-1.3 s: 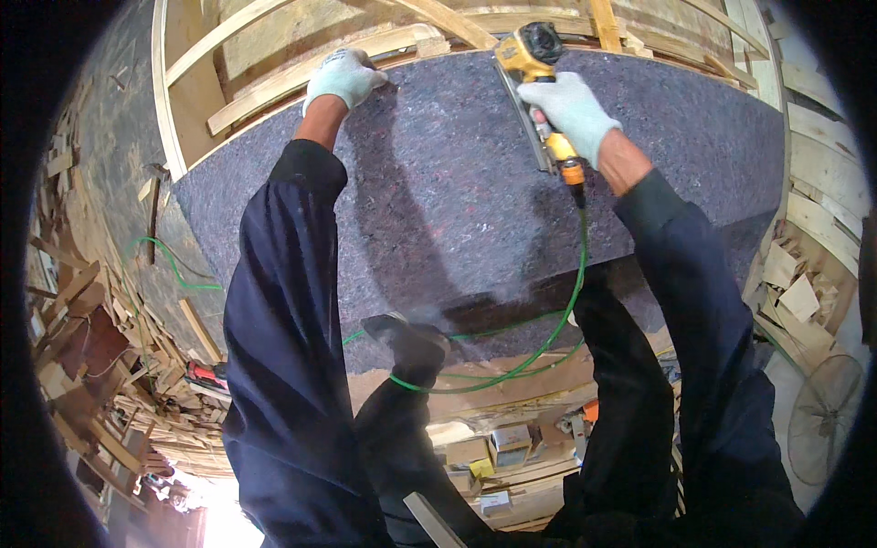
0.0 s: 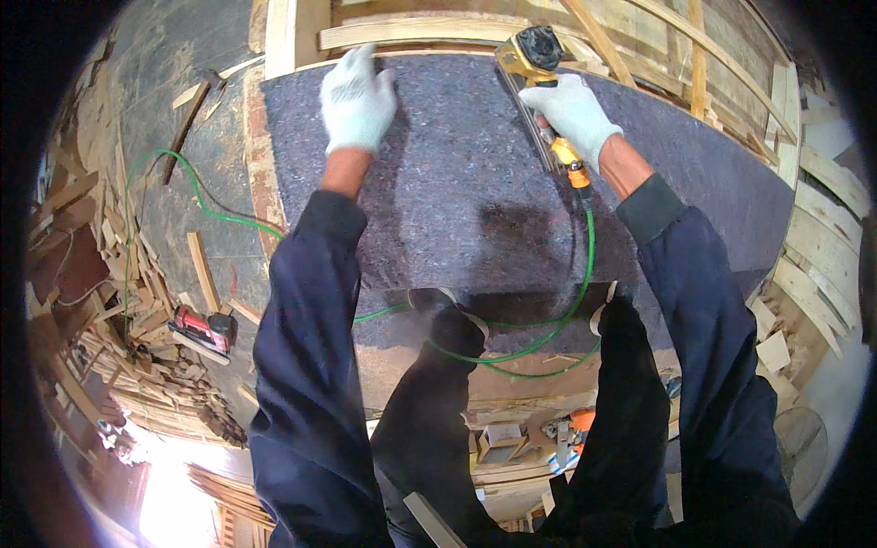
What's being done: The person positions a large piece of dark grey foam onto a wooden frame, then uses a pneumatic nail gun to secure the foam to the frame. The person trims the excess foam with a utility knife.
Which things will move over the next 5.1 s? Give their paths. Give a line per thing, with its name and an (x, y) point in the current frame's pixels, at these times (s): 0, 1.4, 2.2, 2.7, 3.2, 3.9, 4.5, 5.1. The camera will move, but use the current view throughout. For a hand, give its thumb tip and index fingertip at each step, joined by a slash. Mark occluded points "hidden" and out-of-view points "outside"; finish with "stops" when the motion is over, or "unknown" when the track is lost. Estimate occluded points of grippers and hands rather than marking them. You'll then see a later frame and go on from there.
yellow pneumatic nail gun: (534, 74) (412, 131) (601, 337) (708, 342) (762, 335) (769, 319) (785, 331) (782, 289)
green air hose: (537, 345) (537, 345) (537, 345) (528, 456) (557, 432) (568, 421) (692, 339) (692, 339)
left hand: (384, 74)/(368, 51) (285, 203)/(299, 203) (374, 314)/(368, 306) (517, 388)/(517, 382) (598, 325)/(596, 324) (620, 299)/(609, 298) (728, 292)/(718, 291) (739, 277)/(730, 270)
right hand: (519, 94)/(538, 121) (406, 153)/(424, 164) (592, 353)/(591, 362) (701, 354)/(698, 357) (760, 335)/(756, 337) (769, 319)/(763, 320) (785, 330)/(779, 328) (780, 288)/(777, 289)

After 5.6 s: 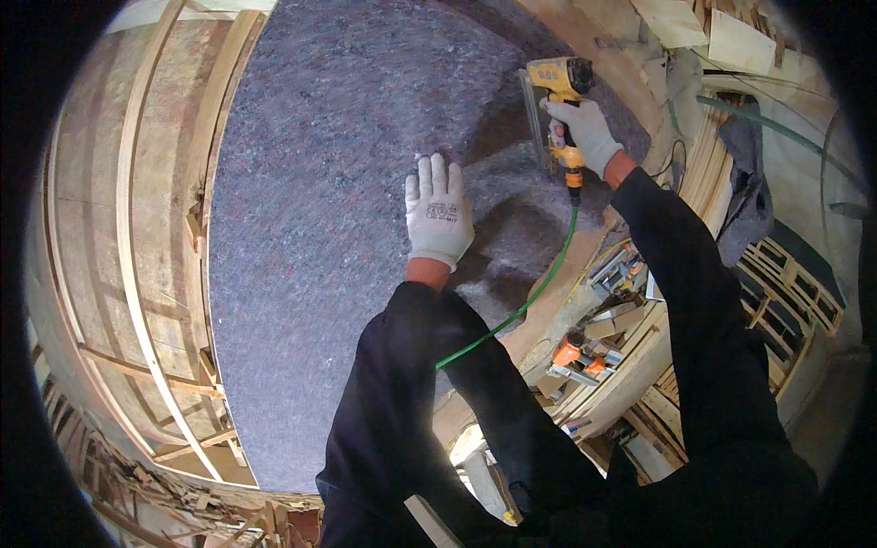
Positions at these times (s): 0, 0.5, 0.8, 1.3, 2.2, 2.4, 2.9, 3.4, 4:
yellow pneumatic nail gun: (556, 93) (545, 81) (541, 98) (523, 143) (515, 139) (512, 175) (491, 188) (431, 255) (321, 453)
left hand: (464, 200)/(453, 163) (457, 205)/(451, 167) (456, 209)/(450, 169) (453, 227)/(448, 190) (454, 233)/(447, 198) (452, 250)/(445, 217) (459, 261)/(443, 229) (431, 329)/(439, 317) (345, 491)/(342, 480)
right hand: (545, 104)/(547, 112) (535, 93)/(539, 102) (529, 112)/(534, 120) (513, 164)/(520, 168) (507, 162)/(517, 166) (509, 200)/(517, 189) (489, 217)/(503, 201) (438, 299)/(446, 304) (336, 471)/(339, 466)

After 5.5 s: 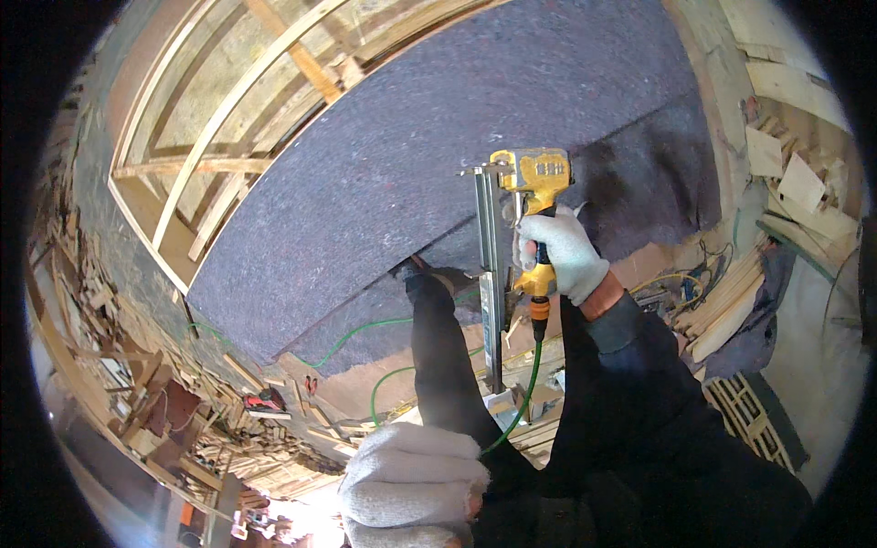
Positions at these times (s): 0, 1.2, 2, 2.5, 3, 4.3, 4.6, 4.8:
yellow pneumatic nail gun: (529, 192) (617, 211) (620, 219) (662, 209) (683, 201) (711, 106) (709, 101) (704, 102)
left hand: (456, 514)/(445, 487) (577, 263)/(585, 230) (587, 252)/(583, 226) (603, 276)/(598, 271) (636, 184)/(629, 164) (646, 120)/(652, 94) stops
right hand: (519, 222)/(523, 236) (609, 227)/(607, 227) (613, 235)/(608, 236) (654, 218)/(650, 217) (680, 209)/(672, 202) (704, 111)/(702, 113) (702, 107)/(700, 111) (697, 109)/(697, 115)

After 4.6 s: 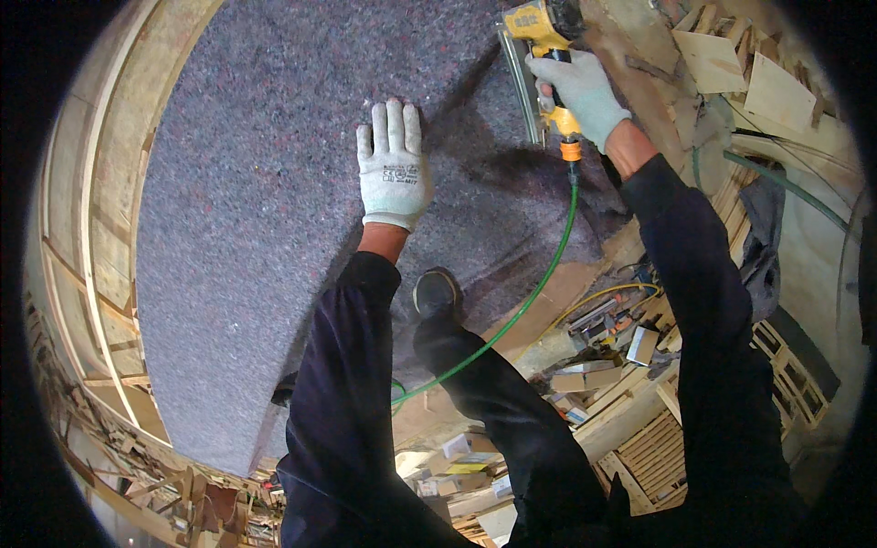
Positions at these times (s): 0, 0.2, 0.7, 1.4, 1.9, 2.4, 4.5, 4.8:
yellow pneumatic nail gun: (544, 41) (534, 47) (499, 88) (474, 125) (419, 177) (369, 254) (297, 407) (303, 418)
left hand: (419, 155)/(408, 106) (418, 155)/(409, 106) (423, 154)/(412, 104) (383, 242)/(361, 203) (377, 255)/(354, 219) (342, 315)/(315, 287) (284, 430)/(260, 419) (281, 440)/(259, 430)
right hand: (529, 64)/(531, 72) (522, 73)/(529, 82) (495, 116)/(503, 125) (470, 159)/(474, 159) (421, 216)/(430, 203) (379, 286)/(382, 266) (308, 425)/(311, 414) (312, 434)/(313, 428)

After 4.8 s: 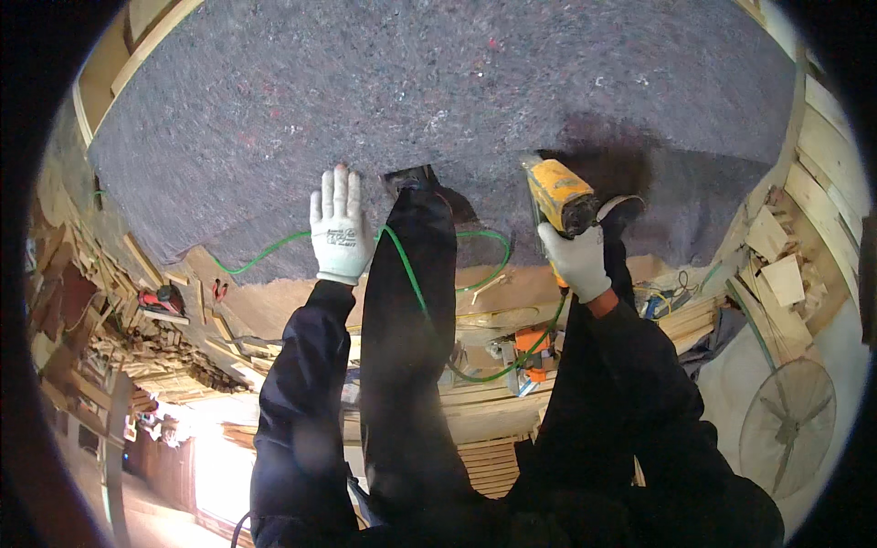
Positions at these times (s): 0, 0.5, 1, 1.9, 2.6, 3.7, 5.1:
yellow pneumatic nail gun: (560, 200) (541, 193) (566, 238) (560, 262) (542, 243) (472, 190) (309, 229)
left hand: (360, 214)/(352, 173) (314, 223)/(301, 185) (430, 207)/(422, 179) (520, 133)/(520, 136) (351, 195)/(328, 164) (304, 226)/(303, 194) (201, 255)/(191, 230)
right hand: (541, 227)/(544, 222) (517, 215)/(516, 204) (538, 256)/(537, 254) (537, 275)/(536, 269) (520, 264)/(519, 265) (449, 204)/(451, 203) (298, 256)/(317, 254)

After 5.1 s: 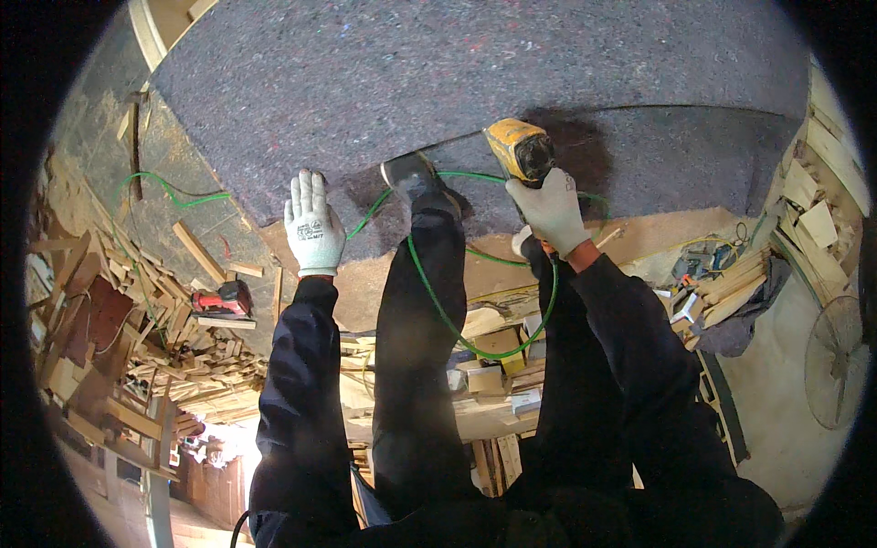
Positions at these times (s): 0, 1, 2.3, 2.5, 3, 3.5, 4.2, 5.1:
yellow pneumatic nail gun: (519, 153) (487, 136) (396, 180) (383, 175) (378, 175) (361, 186) (350, 175) (241, 317)
green air hose: (480, 352) (480, 352) (480, 352) (480, 352) (480, 352) (480, 352) (371, 306) (248, 217)
left hand: (326, 207)/(317, 172) (309, 216)/(288, 190) (283, 221)/(274, 210) (287, 213)/(283, 206) (286, 206)/(286, 199) (286, 206)/(288, 201) (294, 393)/(302, 382) (289, 380)/(288, 372)
right hand: (510, 182)/(523, 183) (456, 185)/(458, 185) (330, 246)/(341, 243) (319, 246)/(330, 243) (313, 242)/(323, 240) (302, 248)/(313, 235) (247, 237)/(246, 239) (487, 320)/(489, 323)

